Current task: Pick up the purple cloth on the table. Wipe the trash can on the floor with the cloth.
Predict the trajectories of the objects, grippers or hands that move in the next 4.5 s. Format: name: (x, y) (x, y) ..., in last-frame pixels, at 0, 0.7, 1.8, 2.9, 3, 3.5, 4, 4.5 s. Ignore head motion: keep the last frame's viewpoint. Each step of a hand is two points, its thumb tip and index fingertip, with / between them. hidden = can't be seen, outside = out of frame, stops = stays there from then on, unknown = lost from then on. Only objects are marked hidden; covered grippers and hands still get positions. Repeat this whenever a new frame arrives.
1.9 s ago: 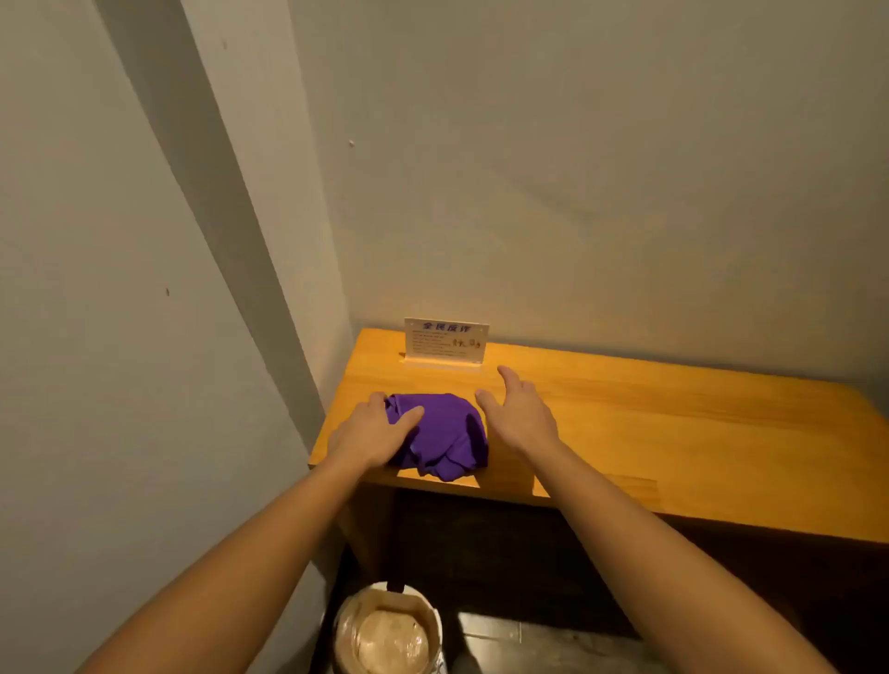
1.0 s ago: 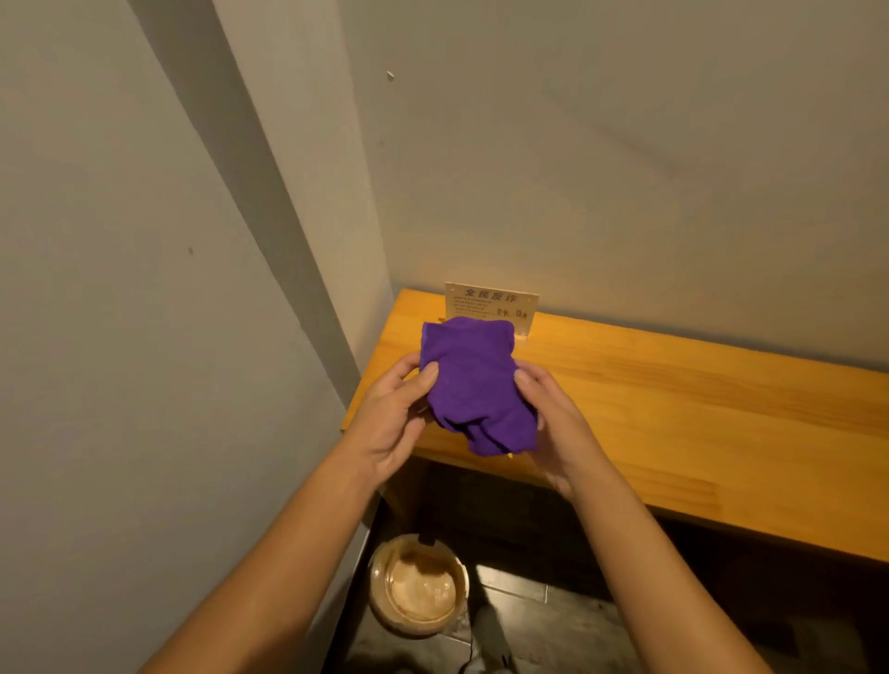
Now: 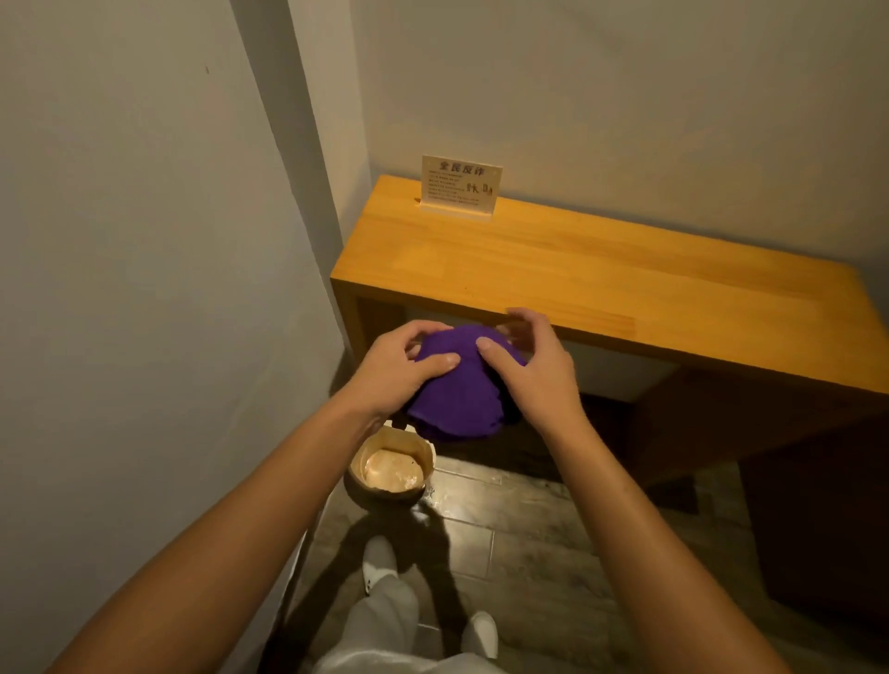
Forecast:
purple cloth: (460, 384) (526, 463) (481, 491) (466, 472) (464, 468) (434, 443) (453, 464) (456, 452)
beige plastic trash can: (392, 466) (392, 466) (392, 466) (416, 473) (420, 473) (422, 473) (427, 468) (431, 470)
left hand: (461, 352)/(455, 327) (522, 462)/(531, 425) (433, 480)/(434, 458) (417, 461)/(416, 456) (413, 456)/(414, 454) (422, 448)/(426, 446) (419, 450)/(424, 447) (428, 451)/(434, 449)
right hand: (483, 338)/(506, 312) (542, 412)/(540, 407) (482, 466)/(492, 459) (467, 454)/(473, 446) (465, 451)/(471, 442) (433, 433)/(441, 418) (453, 452)/(456, 444) (458, 438)/(463, 429)

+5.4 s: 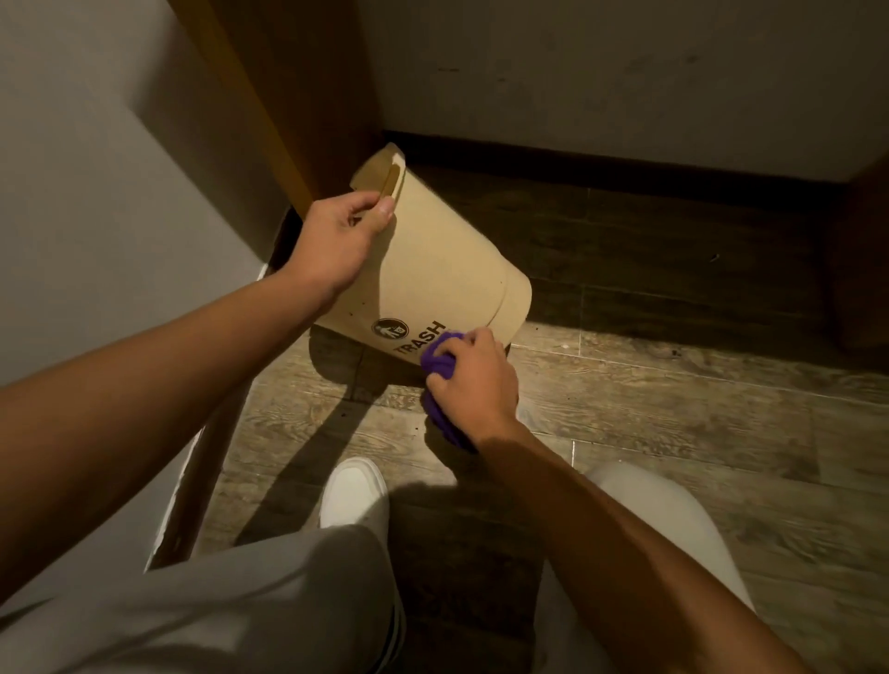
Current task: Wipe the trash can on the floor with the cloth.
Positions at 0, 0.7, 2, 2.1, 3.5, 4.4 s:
purple cloth: (440, 378) (458, 283) (456, 253) (419, 242) (436, 244) (478, 316)
beige plastic trash can: (424, 264) (402, 272) (398, 295) (388, 301) (395, 278) (398, 281)
left hand: (387, 200)/(391, 190) (369, 213)/(383, 204) (391, 280)/(407, 276) (391, 269)/(408, 270) (360, 279)/(376, 274) (350, 286)/(359, 255)
right hand: (430, 372)/(439, 347) (459, 254)/(470, 232) (464, 204)/(475, 177) (429, 193)/(439, 166) (456, 191)/(470, 169) (497, 274)/(500, 265)

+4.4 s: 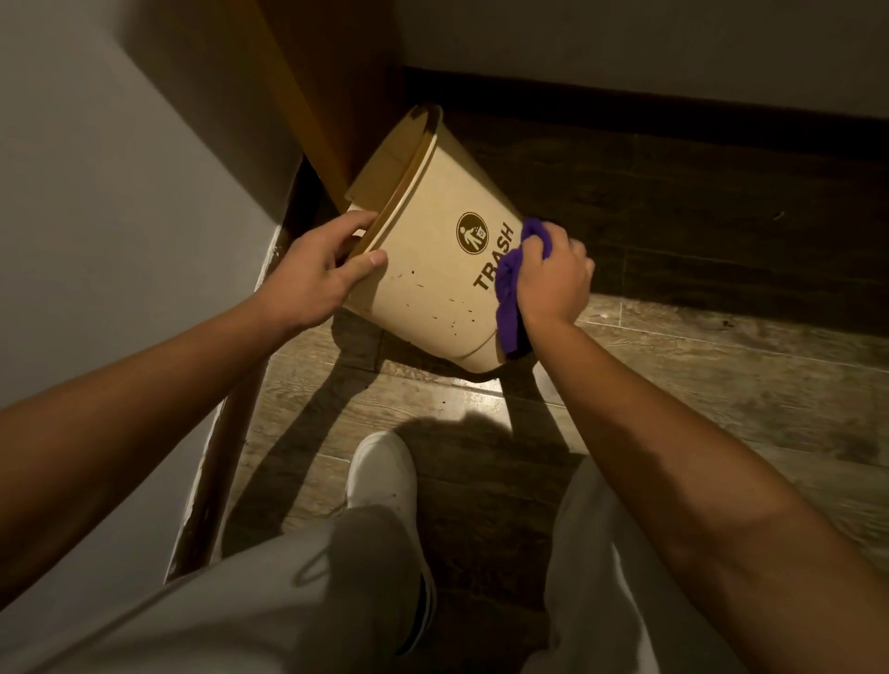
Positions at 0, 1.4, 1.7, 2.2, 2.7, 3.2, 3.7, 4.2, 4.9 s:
purple cloth: (515, 285) (541, 290) (559, 262) (434, 241) (503, 304) (537, 291) (529, 229) (478, 235) (566, 346)
beige plastic trash can: (431, 247) (444, 283) (438, 287) (424, 287) (432, 283) (451, 273) (465, 258) (445, 252) (471, 256)
left hand: (379, 254)/(387, 217) (435, 219)/(434, 187) (400, 206)/(409, 246) (412, 180)/(416, 225) (406, 201)/(407, 223) (464, 152)/(455, 157) (408, 217)/(424, 225) (412, 201)/(439, 174) (416, 201)/(444, 183)
right hand: (539, 237)/(541, 227) (554, 222)/(561, 223) (582, 195)/(581, 185) (434, 208)/(448, 168) (519, 262)/(521, 244) (567, 234)/(572, 229) (564, 166)/(568, 137) (487, 209)/(495, 171) (596, 282)/(600, 283)

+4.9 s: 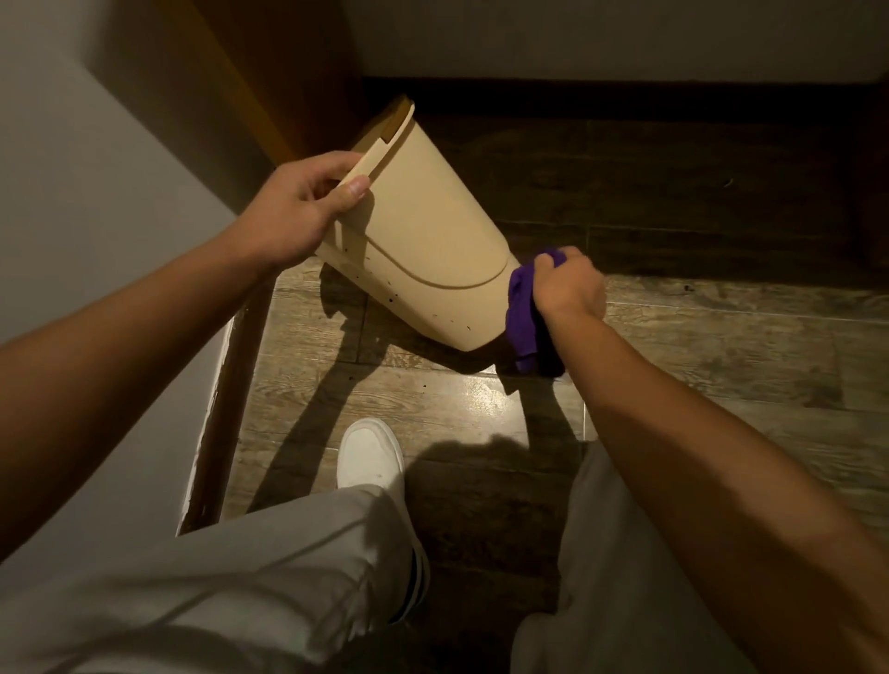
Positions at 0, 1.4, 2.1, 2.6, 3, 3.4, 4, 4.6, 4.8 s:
purple cloth: (529, 317) (502, 316) (387, 199) (464, 320) (507, 322) (454, 273) (503, 276) (413, 207) (388, 201)
beige plastic trash can: (417, 229) (389, 263) (377, 290) (368, 288) (364, 278) (369, 278) (377, 273) (387, 260) (385, 272)
left hand: (359, 182)/(384, 164) (365, 228)/(386, 232) (361, 199)/(391, 225) (369, 220)/(379, 237) (312, 214)/(325, 226) (303, 214)/(312, 227) (340, 184)/(333, 162) (343, 220)/(357, 227) (350, 218)/(364, 226)
right hand: (549, 252)/(556, 255) (506, 254)/(511, 252) (377, 187)/(388, 144) (483, 279)/(482, 270) (510, 260)/(517, 266) (451, 222)/(463, 208) (518, 212)/(520, 224) (431, 152)/(437, 127) (395, 166)/(406, 138)

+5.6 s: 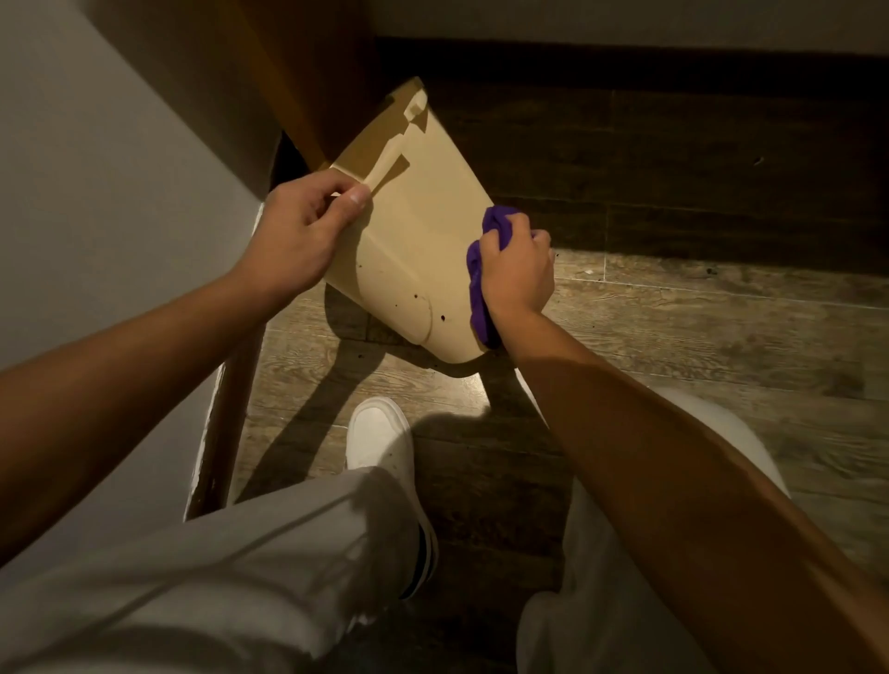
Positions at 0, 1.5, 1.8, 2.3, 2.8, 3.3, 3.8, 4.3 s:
purple cloth: (485, 275) (398, 161) (421, 177) (509, 271) (555, 291) (479, 263) (474, 298) (462, 371)
beige plastic trash can: (410, 229) (396, 226) (397, 220) (419, 213) (418, 217) (404, 216) (408, 216) (431, 207)
left hand: (360, 190)/(374, 196) (366, 106)/(383, 161) (373, 108)/(383, 148) (368, 101)/(376, 140) (362, 100)/(367, 137) (362, 113)/(363, 134) (364, 105)/(364, 128) (368, 102)/(367, 121)
right hand: (496, 229)/(508, 222) (404, 95)/(417, 62) (416, 143)/(438, 117) (522, 226)/(530, 217) (566, 241)/(586, 232) (464, 243)/(472, 198) (461, 295)/(478, 264) (439, 347)/(452, 322)

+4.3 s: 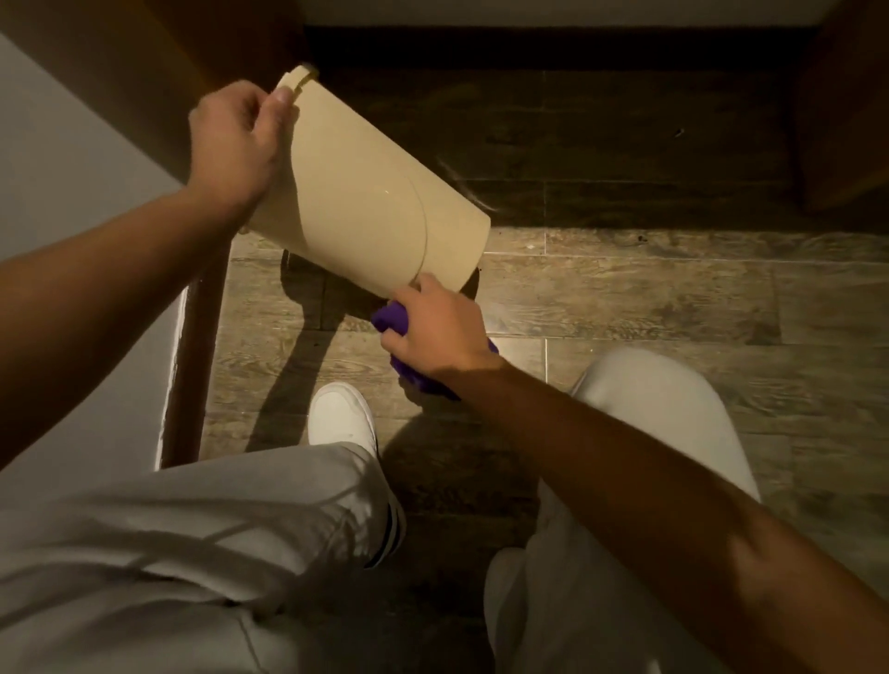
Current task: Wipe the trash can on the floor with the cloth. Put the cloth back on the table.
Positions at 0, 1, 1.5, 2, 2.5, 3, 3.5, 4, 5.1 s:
purple cloth: (406, 347) (435, 287) (428, 268) (428, 247) (366, 177) (389, 185) (423, 204) (433, 224) hidden
beige plastic trash can: (358, 192) (339, 191) (313, 188) (285, 187) (246, 206) (238, 202) (260, 214) (279, 230) hidden
left hand: (281, 91)/(285, 111) (280, 98)/(299, 126) (265, 57)/(275, 90) (260, 64)/(259, 99) (288, 145)/(283, 158) (122, 138)/(87, 124) (124, 171)/(138, 190) (151, 193)/(159, 210) unknown
right hand: (381, 326)/(393, 302) (427, 257)/(443, 234) (423, 235)/(435, 209) (412, 183)/(422, 185) (267, 104)/(302, 121) (309, 147)/(331, 139) (358, 166)/(372, 178) (369, 187)/(383, 199) unknown

